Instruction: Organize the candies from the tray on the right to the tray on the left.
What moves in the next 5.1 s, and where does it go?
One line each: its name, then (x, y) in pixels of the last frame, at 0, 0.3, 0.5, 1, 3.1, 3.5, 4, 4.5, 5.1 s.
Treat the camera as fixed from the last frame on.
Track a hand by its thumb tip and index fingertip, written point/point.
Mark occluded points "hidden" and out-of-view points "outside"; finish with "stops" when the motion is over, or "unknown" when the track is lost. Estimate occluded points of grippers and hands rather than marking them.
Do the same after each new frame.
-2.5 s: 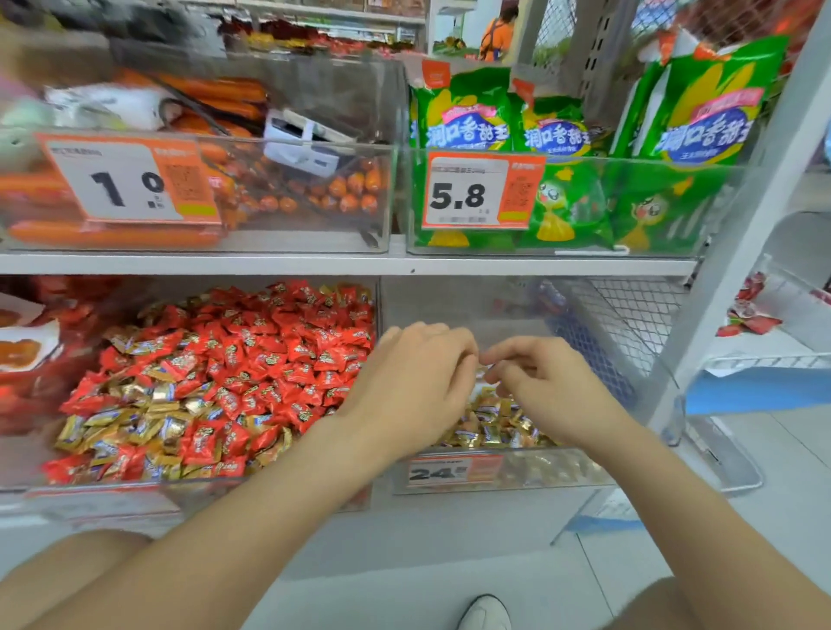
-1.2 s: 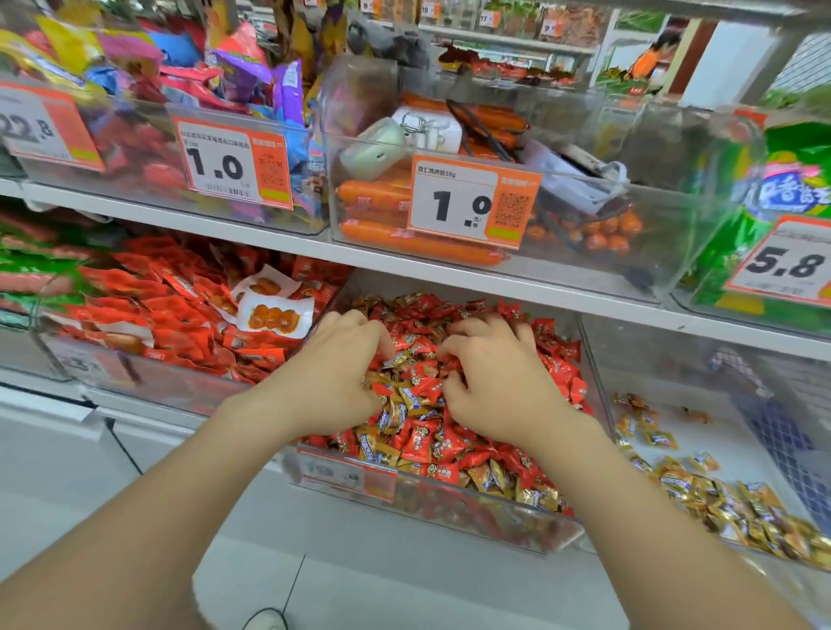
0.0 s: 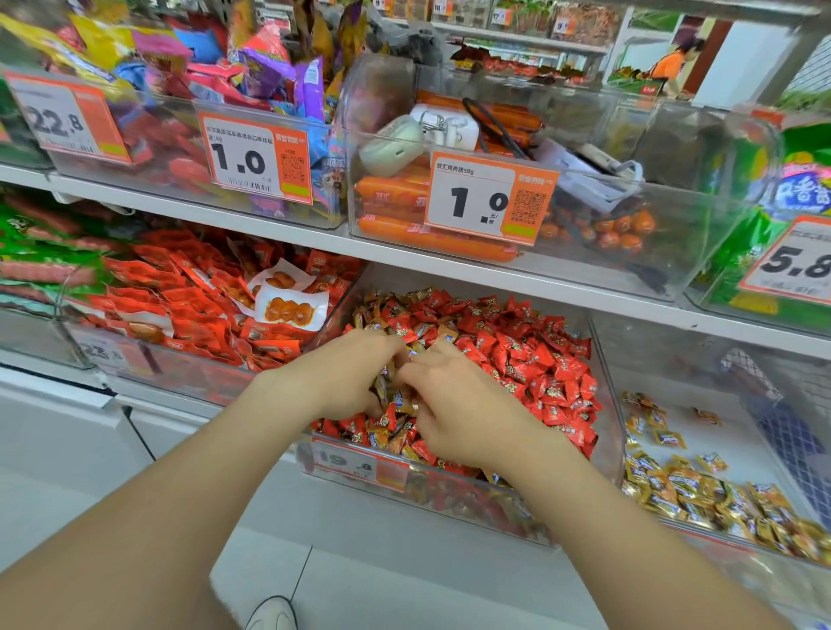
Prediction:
handful of gold-wrapped candies: hidden hidden hidden (448, 356) (457, 410) (422, 427) (436, 379) (731, 433) hidden
handful of gold-wrapped candies: hidden hidden hidden hidden hidden hidden (374, 356) (679, 464) hidden
left hand: (381, 412)/(401, 367) (387, 408)/(404, 368) (395, 397)/(401, 369) (391, 355)/(399, 364) (350, 410)/(361, 400) (352, 416)/(371, 401) (378, 360)/(377, 346) (709, 453)/(706, 446) (730, 449)/(733, 448)
right hand: (432, 407)/(409, 400) (412, 412)/(395, 386) (417, 373)/(403, 370) (456, 336)/(442, 327) (435, 372)/(429, 376) (408, 440)/(390, 436) (406, 385)/(407, 390) (718, 413)/(717, 427) (810, 449)/(777, 440)

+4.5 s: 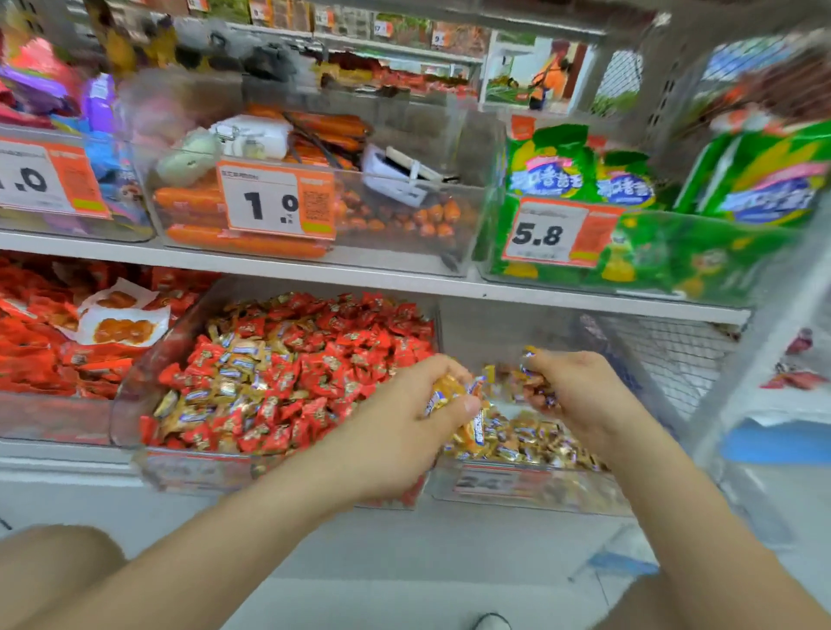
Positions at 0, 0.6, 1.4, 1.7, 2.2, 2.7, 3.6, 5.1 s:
left hand: (475, 396)/(476, 391) (530, 394)/(538, 393) (231, 386)/(230, 348) (242, 399)/(238, 340) (230, 392)/(249, 350) (248, 423)/(261, 355) (209, 364)/(236, 360) (224, 357)/(235, 348)
right hand: (524, 366)/(522, 377) (593, 383)/(571, 380) (286, 337)/(288, 315) (279, 371)/(274, 334) (296, 365)/(269, 327) (253, 379)/(248, 361) (276, 338)/(266, 351) (285, 331)/(264, 355)

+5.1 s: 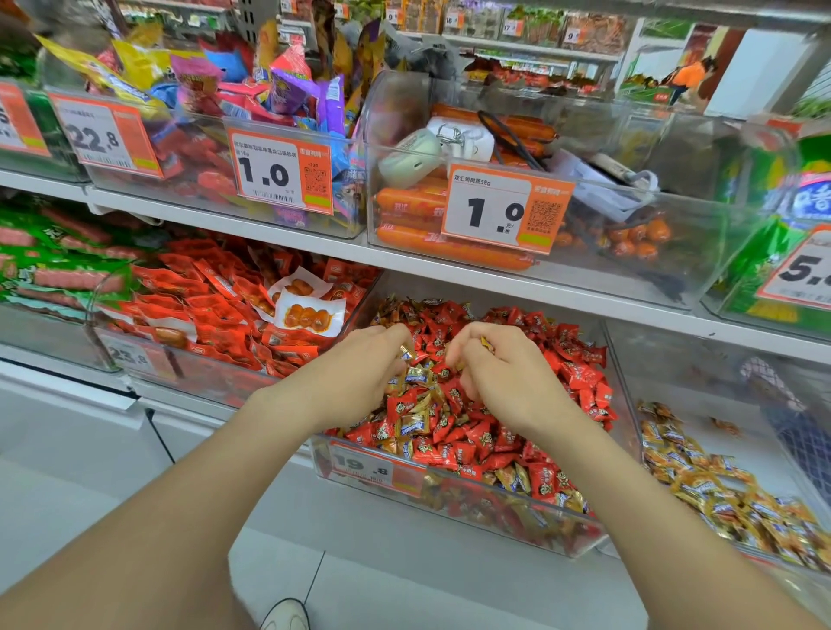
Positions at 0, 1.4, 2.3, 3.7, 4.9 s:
handful of gold-wrapped candies: (404, 356) hidden (403, 367) (403, 356) (412, 331)
handful of gold-wrapped candies: (484, 346) (458, 351) (480, 352) (500, 344) (491, 338)
left hand: (400, 358)/(407, 351) (388, 392)/(378, 387) (414, 376)/(415, 370) (400, 363)/(375, 377) (418, 325)/(421, 338)
right hand: (472, 343)/(450, 365) (409, 401)/(438, 396) (476, 334)/(482, 369) (479, 332)/(489, 364) (478, 336)/(492, 367)

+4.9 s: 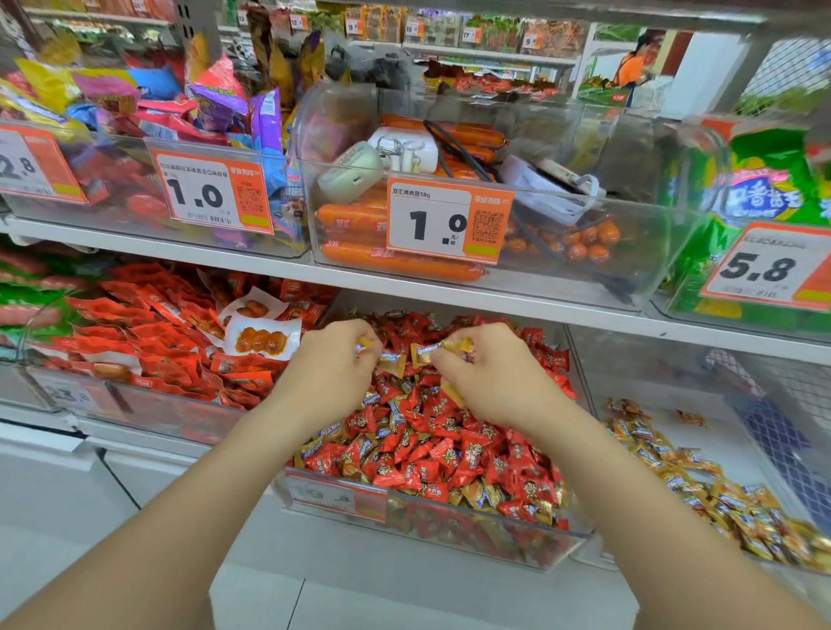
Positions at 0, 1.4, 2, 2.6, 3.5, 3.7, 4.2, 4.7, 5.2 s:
left hand: (375, 342)/(379, 355) (570, 407)/(572, 405) (369, 338)/(353, 328) (371, 296)/(369, 300) (383, 414)/(389, 377) (381, 423)/(394, 383) (382, 406)/(372, 392) (366, 378)/(354, 376) (355, 366)/(371, 363)
right hand: (435, 349)/(451, 380) (637, 421)/(603, 416) (408, 335)/(408, 322) (421, 358)/(407, 337) (390, 395)/(394, 351) (395, 397)/(398, 379) (434, 367)/(410, 380) (405, 391)/(423, 403) (406, 359)/(387, 360)

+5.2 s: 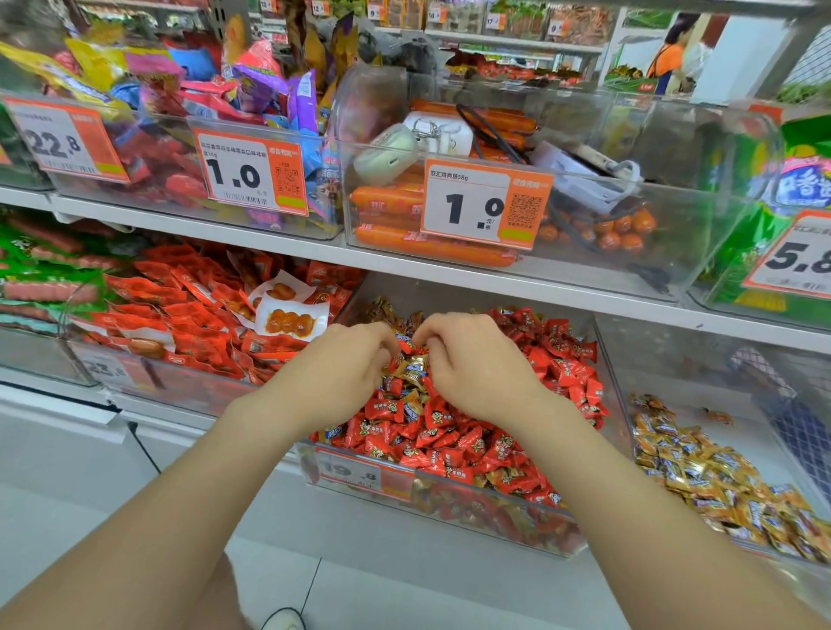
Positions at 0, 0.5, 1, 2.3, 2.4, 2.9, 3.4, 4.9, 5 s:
handful of gold-wrapped candies: hidden hidden hidden hidden (421, 377) (428, 362) (392, 329) (538, 426) (635, 470)
handful of gold-wrapped candies: hidden hidden (443, 343) hidden hidden hidden (420, 390) (676, 400) (734, 416)
left hand: (382, 350)/(398, 348) (371, 367)/(406, 340) (406, 370)/(375, 360) (427, 373)/(427, 361) (444, 395)/(441, 348) (445, 382)/(430, 371) (402, 331)/(408, 336) (566, 418)/(575, 433) (672, 464)/(681, 481)
right hand: (434, 345)/(414, 345) (415, 372)/(408, 354) (453, 346)/(460, 346) (468, 328)/(454, 324) (471, 334)/(451, 317) (484, 339)/(461, 343) (416, 396)/(430, 367) (653, 364)/(681, 409) (709, 390)/(709, 415)

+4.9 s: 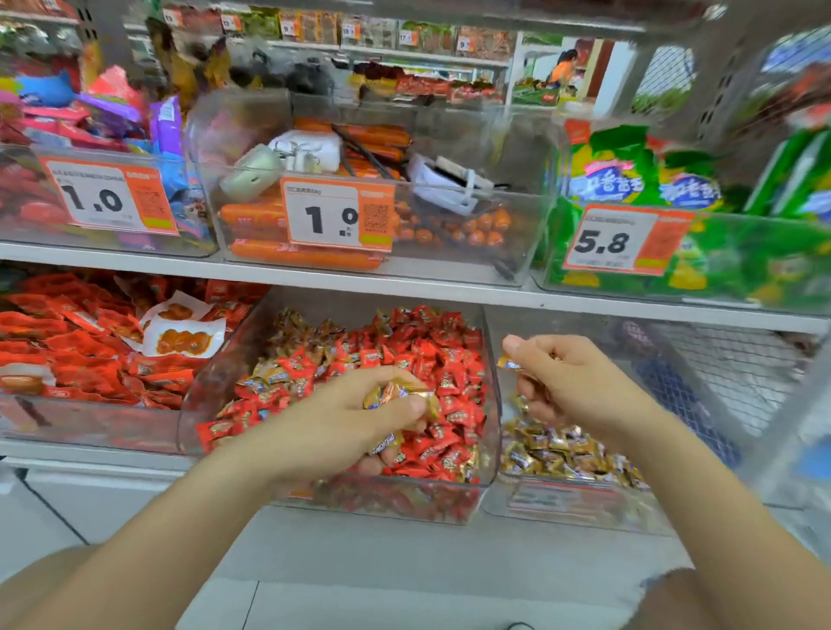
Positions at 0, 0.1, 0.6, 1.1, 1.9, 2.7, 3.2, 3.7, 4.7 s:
handful of gold-wrapped candies: (400, 407) (474, 432) hidden hidden hidden hidden hidden hidden hidden
handful of gold-wrapped candies: (525, 370) (581, 379) hidden hidden hidden hidden hidden hidden hidden
small bunch of gold-wrapped candies: hidden hidden hidden hidden hidden hidden (410, 450) (456, 409) (442, 439)
left hand: (422, 396)/(432, 408) (501, 422)/(511, 435) (601, 462)/(597, 421) (417, 373)/(402, 353) (362, 393)/(357, 337) (368, 383)/(360, 374) (378, 454)/(374, 420) (357, 408)/(382, 424) (387, 459)/(393, 414)
right hand: (504, 342)/(531, 377) (561, 359)/(564, 380) (634, 412)/(610, 416) (458, 377)/(439, 360) (408, 339)/(393, 336) (449, 400)/(419, 402) (404, 463)/(389, 436) (460, 419)/(427, 430) (436, 461)/(417, 454)

